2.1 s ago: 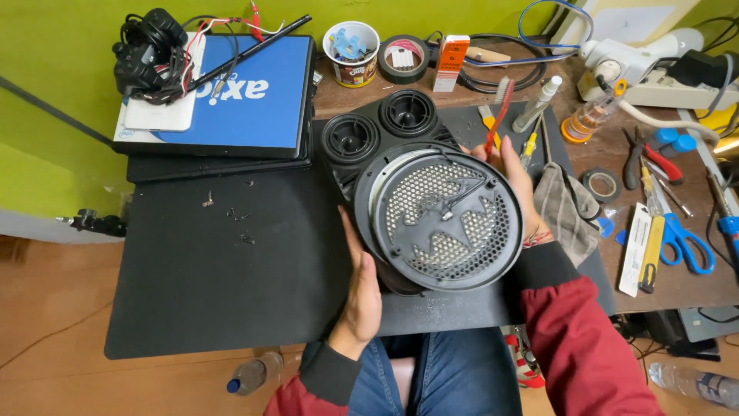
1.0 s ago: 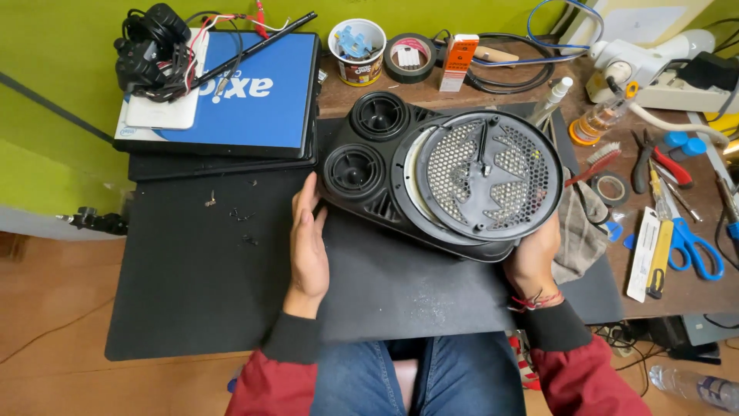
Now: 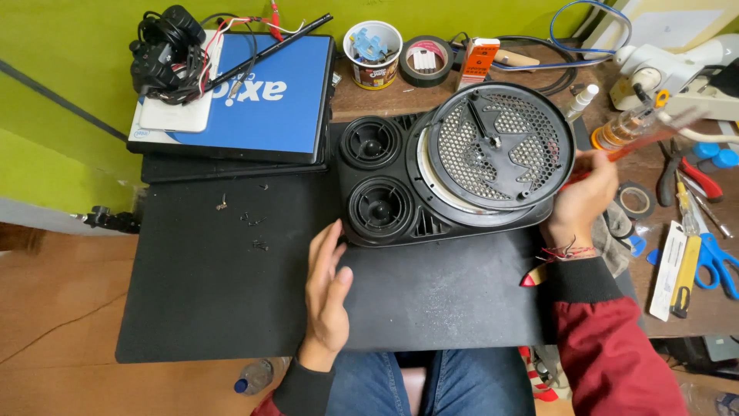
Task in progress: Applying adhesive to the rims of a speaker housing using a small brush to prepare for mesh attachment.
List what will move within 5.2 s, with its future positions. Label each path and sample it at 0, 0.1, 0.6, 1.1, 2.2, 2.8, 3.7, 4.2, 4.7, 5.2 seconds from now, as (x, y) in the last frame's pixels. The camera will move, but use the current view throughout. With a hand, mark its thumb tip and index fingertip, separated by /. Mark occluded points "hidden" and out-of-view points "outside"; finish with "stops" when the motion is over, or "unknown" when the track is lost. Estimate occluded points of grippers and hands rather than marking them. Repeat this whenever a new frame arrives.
black speaker housing with round mesh grille: (450, 171) (448, 172) (446, 168) (440, 166) (437, 169) (435, 172) (435, 172) (436, 170) (435, 166) (440, 170)
red toothbrush: (629, 147) (638, 184) (469, 209) (431, 194) (424, 212) (416, 232) (377, 285) (372, 288) (431, 251) (434, 258)
left hand: (344, 269)/(337, 225) (325, 247)/(325, 212) (338, 199)/(331, 144) (343, 190)/(330, 138) (348, 200)/(330, 137) (348, 199)/(328, 138) (350, 202)/(331, 140) (349, 203)/(329, 139) (341, 199)/(328, 137) (338, 203)/(327, 139)
right hand: (595, 162)/(575, 160) (667, 174)/(619, 164) (490, 222)/(482, 206) (454, 206)/(441, 186) (440, 239)/(436, 212) (420, 260)/(416, 231) (363, 303)/(376, 295) (359, 302)/(369, 294) (456, 254)/(438, 245) (470, 257)/(440, 252)

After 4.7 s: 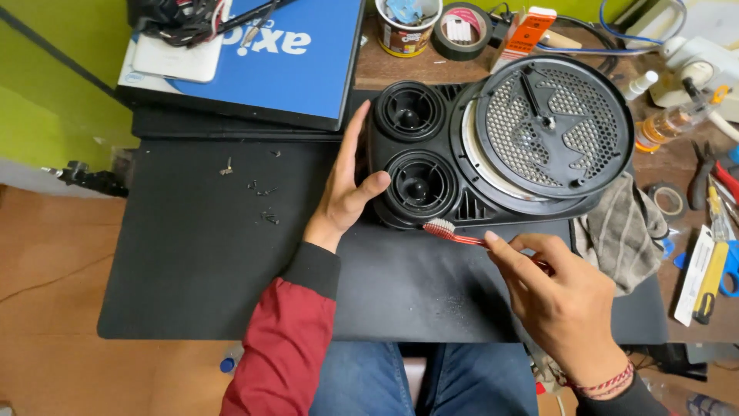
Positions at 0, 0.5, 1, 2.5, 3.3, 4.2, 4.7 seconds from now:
black speaker housing with round mesh grille: (490, 146) (497, 152) (484, 149) (455, 152) (477, 158) (482, 152) (488, 150)
red toothbrush: (477, 242) (485, 249) (418, 246) (388, 158) (439, 129) (440, 144) (506, 192)
left hand: (385, 175)/(366, 102) (383, 178)/(365, 105) (371, 154)/(360, 105) (362, 146)/(364, 107) (371, 145)/(366, 107) stops
right hand: (505, 247)/(489, 236) (525, 251)/(495, 244) (451, 258)/(428, 243) (444, 150)/(416, 138) (455, 129)/(437, 119) (459, 143)/(446, 137) (530, 201)/(518, 197)

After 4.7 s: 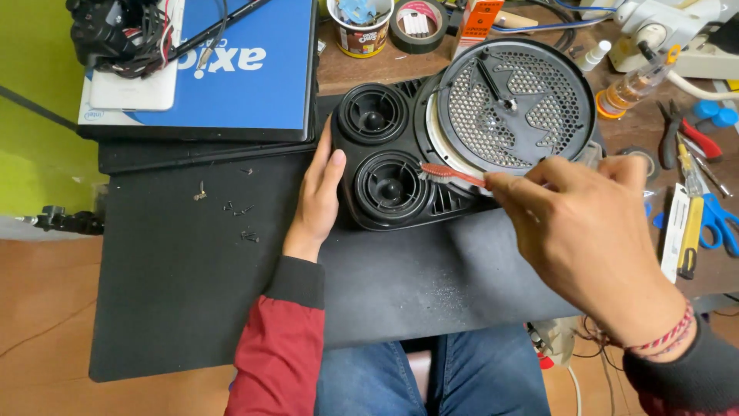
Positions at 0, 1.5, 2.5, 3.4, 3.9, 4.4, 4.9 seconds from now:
red toothbrush: (476, 181) (420, 168) (454, 154) (411, 170) (410, 172) (408, 169) (401, 161)
left hand: (337, 151)/(333, 114) (349, 167)/(334, 112) (351, 167)/(331, 112) (343, 157)/(329, 114) stops
right hand: (499, 188)/(488, 185) (447, 182)/(427, 164) (484, 156)/(458, 146) (419, 171)/(411, 161) (410, 172)/(428, 171) (407, 170)/(417, 168) (402, 162)/(414, 160)

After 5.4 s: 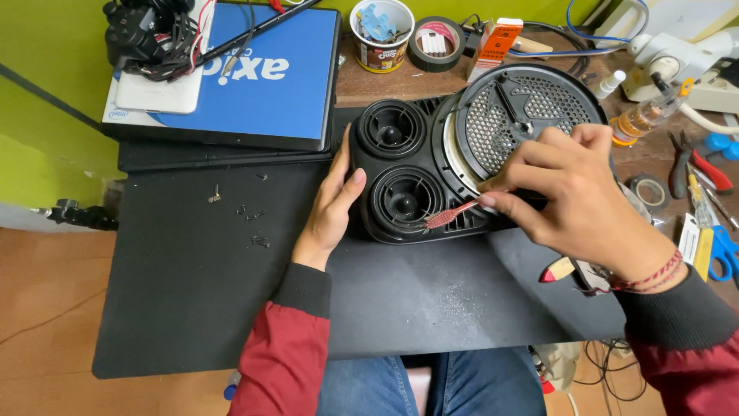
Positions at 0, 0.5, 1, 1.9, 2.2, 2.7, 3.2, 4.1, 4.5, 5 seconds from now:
red toothbrush: (473, 203) (447, 211) (446, 209) (442, 214) (473, 204) (423, 185) (432, 210) (458, 171) (436, 174) (479, 214)
right hand: (483, 199)/(508, 200) (452, 207)/(463, 206) (451, 205)/(467, 206) (446, 209)/(467, 215) (478, 199)/(506, 207) (432, 178)/(438, 192) (440, 204)/(447, 208) (465, 164)/(477, 177) (439, 166)/(451, 172) (489, 208)/(504, 226)

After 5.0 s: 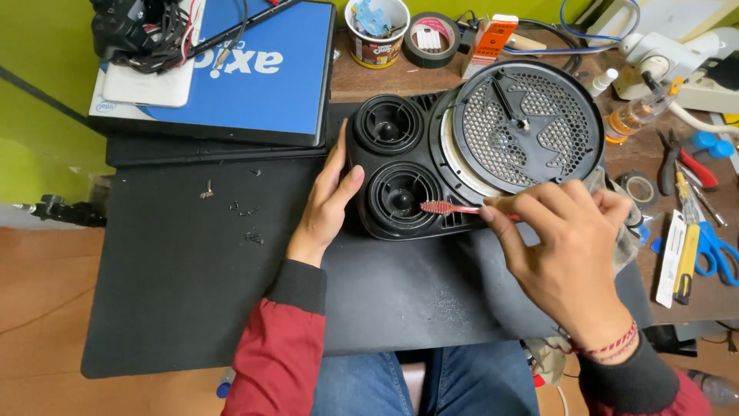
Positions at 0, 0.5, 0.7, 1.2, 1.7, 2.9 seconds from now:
red toothbrush: (477, 210) (471, 206) (461, 216) (464, 183) (434, 185) (430, 204)
right hand: (486, 205)/(502, 222) (479, 195)/(494, 210) (468, 210)/(478, 215) (468, 168)/(484, 180) (473, 172)/(483, 188) (466, 187)/(492, 228)

